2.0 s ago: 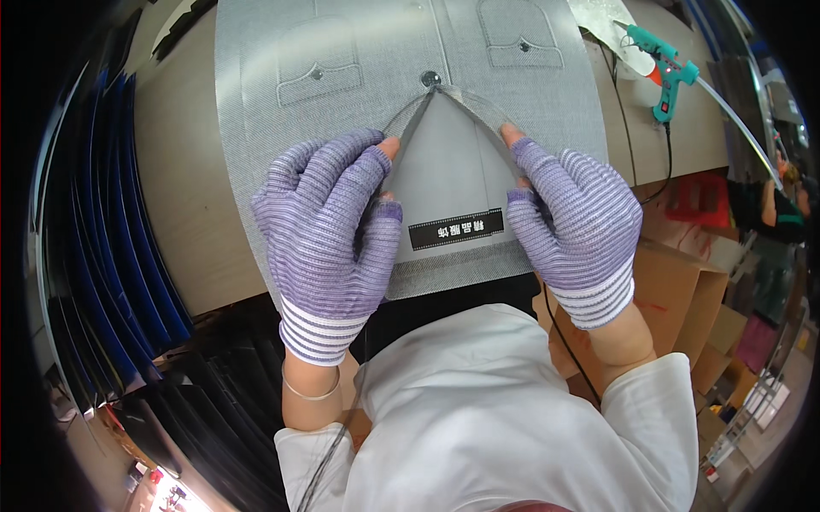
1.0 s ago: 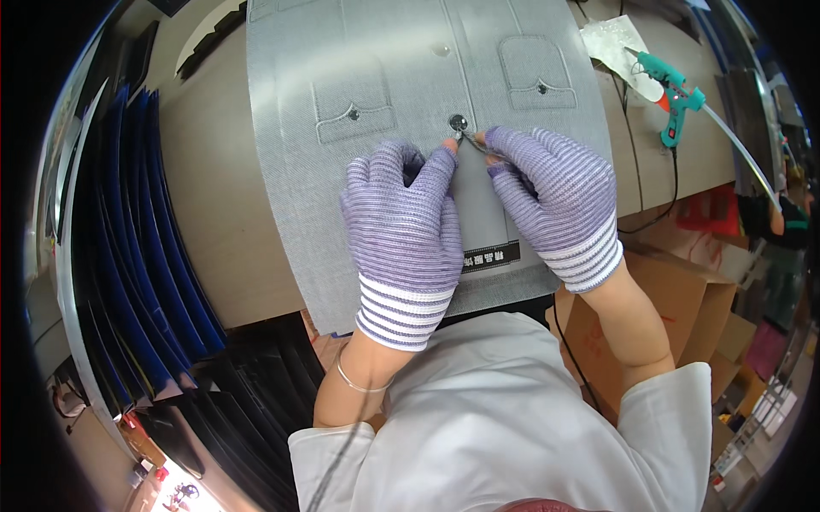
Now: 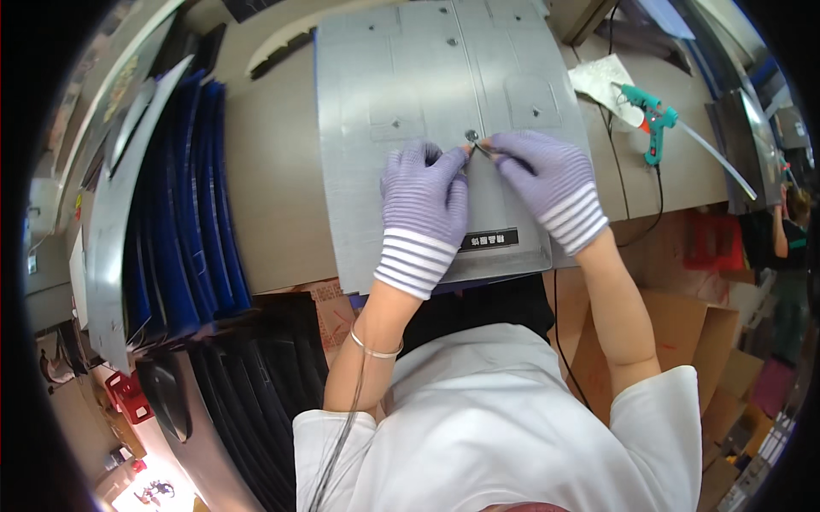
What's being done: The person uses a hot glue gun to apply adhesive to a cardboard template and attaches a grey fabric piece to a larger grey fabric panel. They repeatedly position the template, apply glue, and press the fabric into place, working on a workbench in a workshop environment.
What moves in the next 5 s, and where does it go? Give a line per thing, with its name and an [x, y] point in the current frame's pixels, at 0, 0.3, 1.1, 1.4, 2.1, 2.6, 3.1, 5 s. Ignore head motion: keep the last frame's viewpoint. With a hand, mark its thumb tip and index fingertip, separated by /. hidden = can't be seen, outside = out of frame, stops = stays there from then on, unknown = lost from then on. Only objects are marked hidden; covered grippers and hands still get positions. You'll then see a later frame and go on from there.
grey shirt-print panel with collar: [451, 128] [453, 131] [73, 263] [95, 264] [122, 200] stops
grey collar strip with cardboard back: hidden hidden hidden hidden hidden [453, 165] [526, 158] [499, 180]
teal hot glue gun: [651, 113] [651, 113] [651, 113] [651, 113] [651, 113] [651, 113] [635, 105] [563, 243]
left hand: [441, 176]/[451, 150] [411, 215]/[396, 199] [94, 196]/[126, 154] [97, 169]/[108, 165] [253, 197]/[256, 167] [374, 241]/[374, 188] [393, 239]/[407, 213] [408, 236]/[415, 214]
right hand: [508, 156]/[506, 137] [584, 152]/[597, 136] outside [461, 15]/[446, 3] outside [531, 149]/[538, 141] [617, 113]/[626, 113] [534, 253]/[563, 244]

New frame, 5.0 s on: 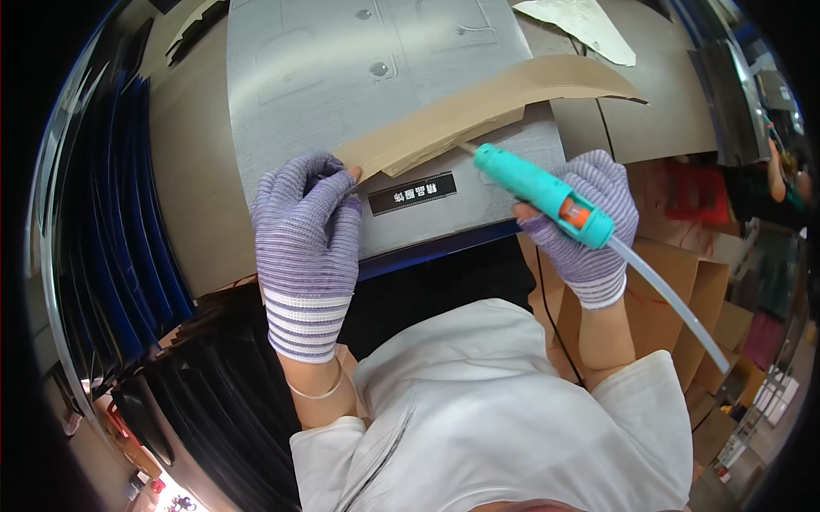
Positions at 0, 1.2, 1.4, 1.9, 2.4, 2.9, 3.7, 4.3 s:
grey collar strip with cardboard back: [455, 122] [454, 95] [427, 91] [424, 159] [437, 274] [417, 233] stops
teal hot glue gun: [545, 195] [649, 110] [628, 28] [626, 34] stops
left hand: [346, 204]/[350, 175] [324, 201]/[330, 169] [286, 234]/[288, 203] [318, 238]/[309, 172] [365, 319]/[367, 300] [334, 268]/[337, 243] [358, 277]/[351, 237] [359, 261]/[359, 247]
right hand: [507, 209]/[543, 196] [618, 111]/[632, 102] [617, 28]/[614, 27] [577, 150]/[577, 115] [530, 245]/[516, 248] [510, 217]/[491, 213] [500, 220]/[465, 204] [471, 228]/[436, 211]

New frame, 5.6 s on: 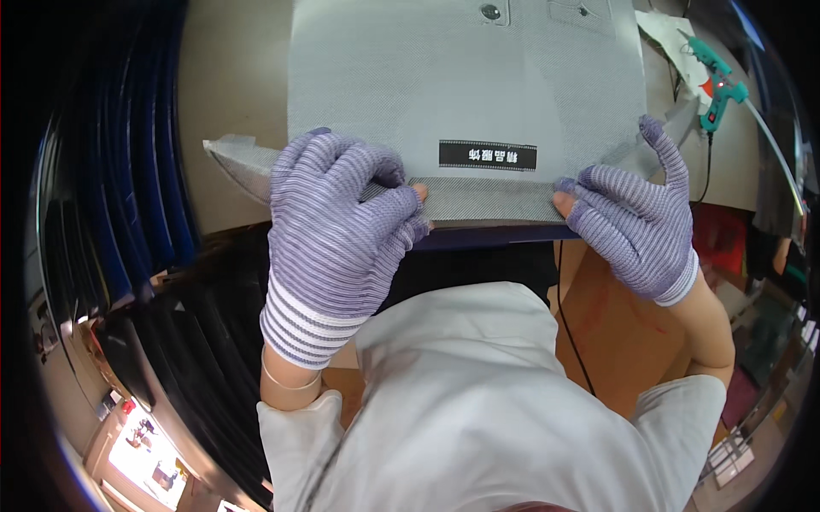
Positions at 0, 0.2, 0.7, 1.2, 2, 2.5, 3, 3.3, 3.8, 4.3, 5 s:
grey shirt-print panel: [471, 51] [470, 70] stops
grey collar strip with cardboard back: [489, 201] [495, 237] [493, 228] [497, 229] [487, 217] [481, 230] [497, 243] [503, 258] [474, 254] stops
teal hot glue gun: [717, 79] [717, 79] [717, 79] [717, 79] [717, 79] [717, 79] [719, 65] [746, 108] [523, 200] [531, 185] [556, 148]
left hand: [410, 235]/[409, 204] [380, 272]/[396, 227] [345, 173]/[393, 150] [399, 151]/[375, 75] [455, 47]/[425, 46] [452, 83]/[421, 70] [376, 104]/[367, 61] [348, 110]/[331, 70] [343, 118]/[321, 80] [342, 121]/[320, 81] [337, 124]/[322, 78]
right hand: [585, 215]/[562, 203] [618, 236]/[595, 210] [606, 166]/[575, 146] [570, 156]/[576, 89] [500, 58]/[503, 52] [545, 51]/[558, 55] [702, 63]/[706, 64] [732, 153]/[710, 106] [504, 236]/[542, 192] [510, 226]/[537, 171] [518, 204]/[549, 152]

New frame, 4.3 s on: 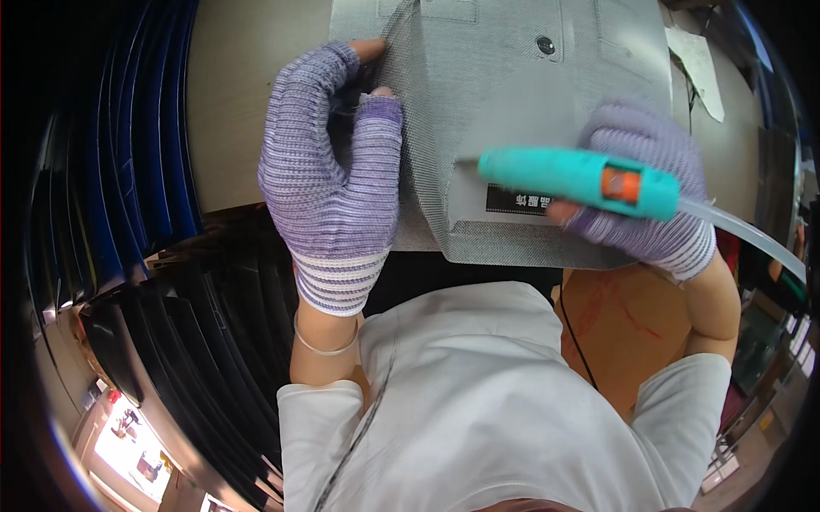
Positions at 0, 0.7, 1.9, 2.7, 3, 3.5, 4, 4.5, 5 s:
grey collar strip with cardboard back: [515, 247] [521, 245] [525, 244] [526, 240] [526, 243] [532, 248] [535, 245] [531, 244] [527, 244]
teal hot glue gun: [579, 180] [613, 139] [611, 141] [655, 100] [612, 131] [660, 107] [670, 102] [676, 106] [671, 124]
left hand: [384, 96]/[368, 50] [380, 99]/[369, 48] [386, 113]/[377, 64] [393, 113]/[393, 64] [393, 112]/[390, 62] [414, 119]/[409, 66] [473, 125]/[494, 77] [464, 127]/[493, 87] [464, 130]/[491, 90]
right hand: [545, 222]/[572, 169] [567, 197]/[590, 151] [569, 181]/[594, 153] [616, 129]/[639, 122] [568, 170]/[608, 146] [617, 128]/[639, 119] [612, 115]/[632, 88] [620, 125]/[638, 98] [623, 149]/[644, 125]

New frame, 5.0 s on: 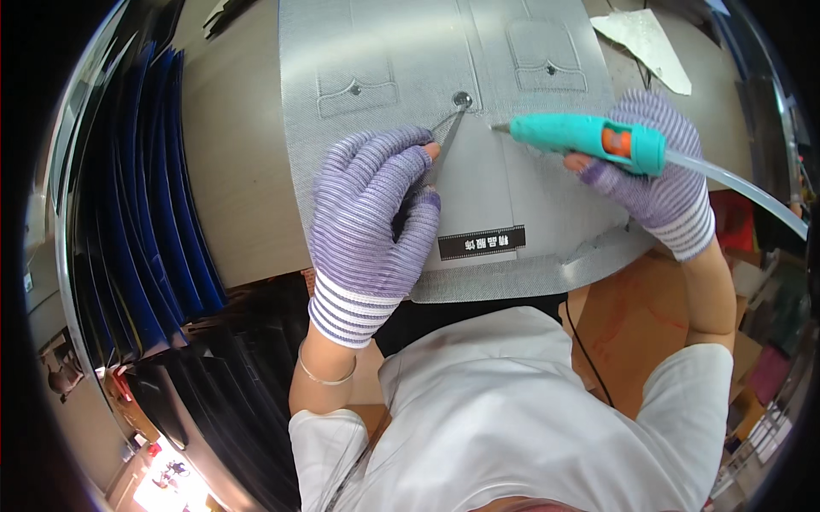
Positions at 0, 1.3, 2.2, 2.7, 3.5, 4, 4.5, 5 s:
grey collar strip with cardboard back: [487, 283] [491, 276] [488, 277] [486, 284] [487, 284] [486, 286] [488, 277] [489, 263]
teal hot glue gun: [589, 138] [616, 169] [603, 151] [625, 200] [637, 169] [599, 131] [718, 75] [689, 62]
left hand: [416, 194]/[427, 153] [419, 184]/[428, 146] [422, 184]/[428, 147] [418, 189]/[427, 148] [419, 188]/[428, 148] [407, 187]/[427, 147] [409, 186]/[423, 146] [410, 171]/[416, 132]
right hand: [566, 170]/[587, 138] [598, 185]/[623, 168] [588, 181]/[619, 150] [603, 236]/[642, 195] [618, 198]/[644, 177] [576, 168]/[586, 122] [713, 81]/[701, 72] [699, 148]/[703, 130]

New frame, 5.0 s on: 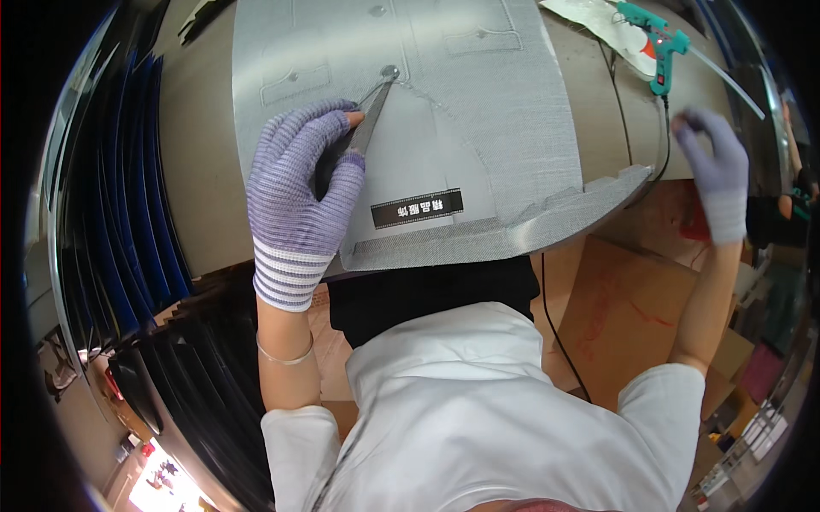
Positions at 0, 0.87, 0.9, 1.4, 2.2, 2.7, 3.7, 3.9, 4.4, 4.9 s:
grey collar strip with cardboard back: [429, 248] [473, 237] [477, 235] [497, 230] [431, 239] [434, 236] [428, 100] [439, 239] [427, 233] [425, 235]
left hand: [350, 158]/[354, 119] [418, 237]/[428, 210] [440, 261]/[453, 239] [456, 244]/[484, 218] [358, 175]/[363, 132] [367, 154]/[368, 113] [485, 259]/[490, 232] [384, 152]/[391, 112] [380, 156]/[388, 103] [385, 158]/[393, 100]
right hand: [675, 131]/[681, 113] [539, 185]/[515, 120] [531, 182]/[516, 111] [503, 151]/[493, 102] [485, 151]/[467, 104] [457, 118]/[448, 86] [460, 119]/[450, 95] [443, 109]/[442, 79] [430, 121]/[421, 95] [439, 117]/[419, 87]

